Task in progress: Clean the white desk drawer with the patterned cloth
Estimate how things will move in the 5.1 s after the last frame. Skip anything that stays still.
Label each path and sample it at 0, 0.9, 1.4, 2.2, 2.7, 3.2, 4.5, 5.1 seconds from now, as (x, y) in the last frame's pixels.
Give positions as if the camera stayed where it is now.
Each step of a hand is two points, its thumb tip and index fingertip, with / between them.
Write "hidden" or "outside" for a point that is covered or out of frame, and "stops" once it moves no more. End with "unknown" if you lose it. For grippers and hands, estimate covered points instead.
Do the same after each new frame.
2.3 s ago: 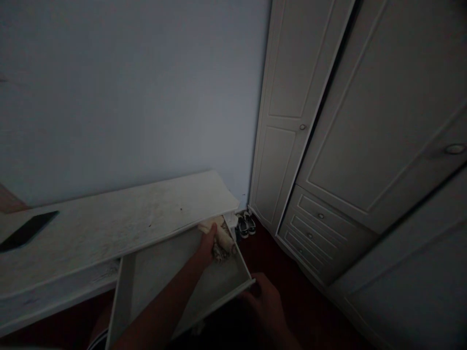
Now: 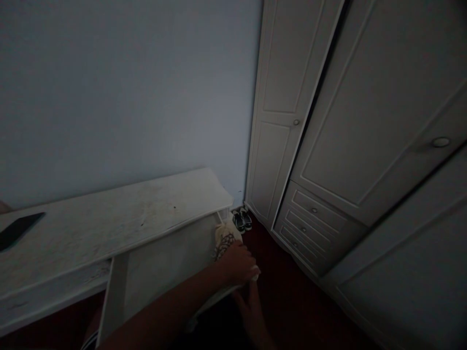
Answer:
cream patterned cloth: (229, 243) (221, 228) (227, 229) (211, 241) (211, 239) (180, 291) (179, 247) (210, 254)
left hand: (259, 272)/(249, 267) (243, 248)/(239, 242) (238, 248)/(240, 242) (213, 259)/(217, 237) (216, 257)/(221, 238) (167, 304)/(182, 291) (173, 262)/(181, 236) (217, 277)/(221, 251)
right hand: (235, 289)/(243, 269) (236, 287)/(238, 275) (236, 288)/(241, 275) (237, 289)/(240, 278) (238, 289)/(243, 281) stops

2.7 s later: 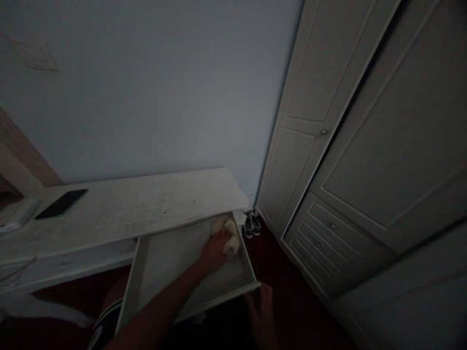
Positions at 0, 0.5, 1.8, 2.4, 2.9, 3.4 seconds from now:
cream patterned cloth: (225, 237) (193, 280) (193, 239) (222, 251) hidden hidden
left hand: (228, 255)/(234, 237) (182, 290)/(195, 281) (187, 252)/(196, 229) (228, 275)/(233, 251) unknown

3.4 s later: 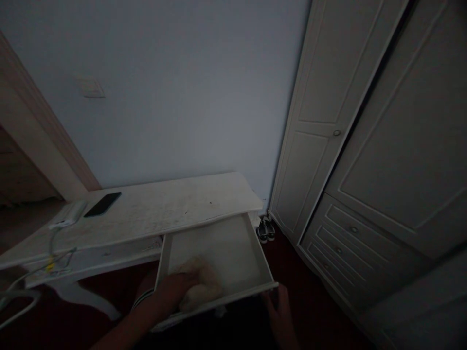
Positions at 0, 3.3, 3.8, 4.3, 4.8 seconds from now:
cream patterned cloth: hidden (223, 234) (244, 278) (217, 272) (193, 267)

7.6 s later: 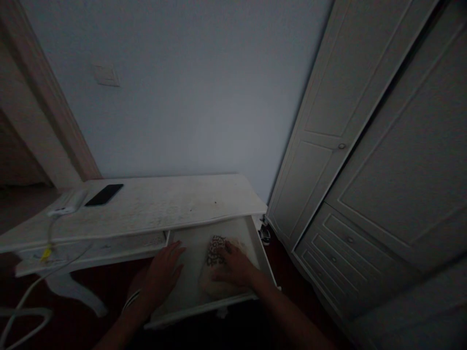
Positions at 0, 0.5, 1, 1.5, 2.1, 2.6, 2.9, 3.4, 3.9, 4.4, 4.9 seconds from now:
cream patterned cloth: (222, 263) (231, 243) (216, 238) (194, 239) (213, 274) (235, 248) (211, 244) (196, 266) (235, 260) (204, 246) (199, 270)
left hand: (179, 262)/(185, 250) (178, 264)/(185, 255) (175, 263)/(186, 255) (175, 264)/(181, 262) (176, 264)/(181, 267) (176, 265)/(181, 268) (177, 264)/(181, 268) (176, 260)/(180, 258) (175, 261)/(181, 258) (176, 260)/(181, 257) (177, 262)/(182, 262)
right hand: (213, 284)/(216, 250) (220, 248)/(223, 227) (199, 239)/(208, 228) (173, 252)/(177, 234) (209, 298)/(196, 279) (229, 244)/(228, 230) (198, 237)/(202, 226) (188, 282)/(180, 273) (230, 263)/(220, 255) (191, 247)/(191, 234) (195, 288)/(185, 276)

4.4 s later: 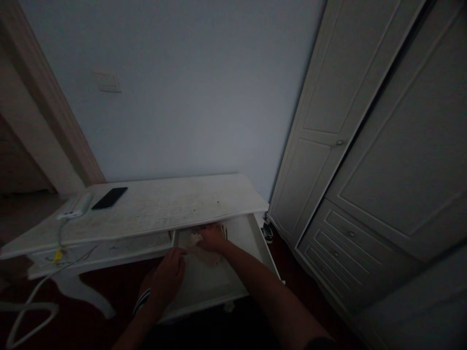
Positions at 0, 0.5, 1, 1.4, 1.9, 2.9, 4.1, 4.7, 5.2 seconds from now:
cream patterned cloth: (208, 244) (204, 267) (238, 247) (207, 248) (216, 272) (200, 269) (204, 261) (208, 276) (236, 246)
left hand: (182, 258)/(187, 255) (183, 260)/(188, 260) (181, 260)/(188, 258) (182, 259)/(188, 259) (182, 261)/(188, 261) (183, 261)/(186, 265) (180, 263)/(186, 265) (180, 264)/(186, 268) (180, 267)/(186, 271)
right hand: (195, 245)/(195, 233) (201, 285)/(191, 274) (233, 248)/(227, 239) (195, 252)/(193, 240) (213, 290)/(201, 277) (181, 274)/(184, 260) (188, 262)/(193, 242) (203, 295)/(191, 277) (227, 248)/(226, 234)

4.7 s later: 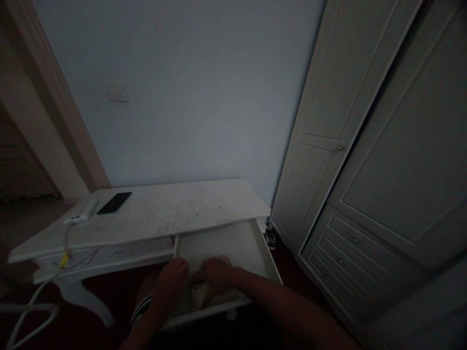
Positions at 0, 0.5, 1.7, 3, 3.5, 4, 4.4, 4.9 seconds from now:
cream patterned cloth: (210, 283) (238, 253) (242, 257) (201, 281) (196, 285) (210, 285) (220, 283) (240, 280)
right hand: (205, 303)/(193, 283) (229, 254)/(228, 239) (234, 250)/(234, 238) (183, 300)/(185, 287) (180, 301)/(179, 295) (201, 306)/(192, 297) (214, 302)/(203, 292) (232, 299)/(221, 285)

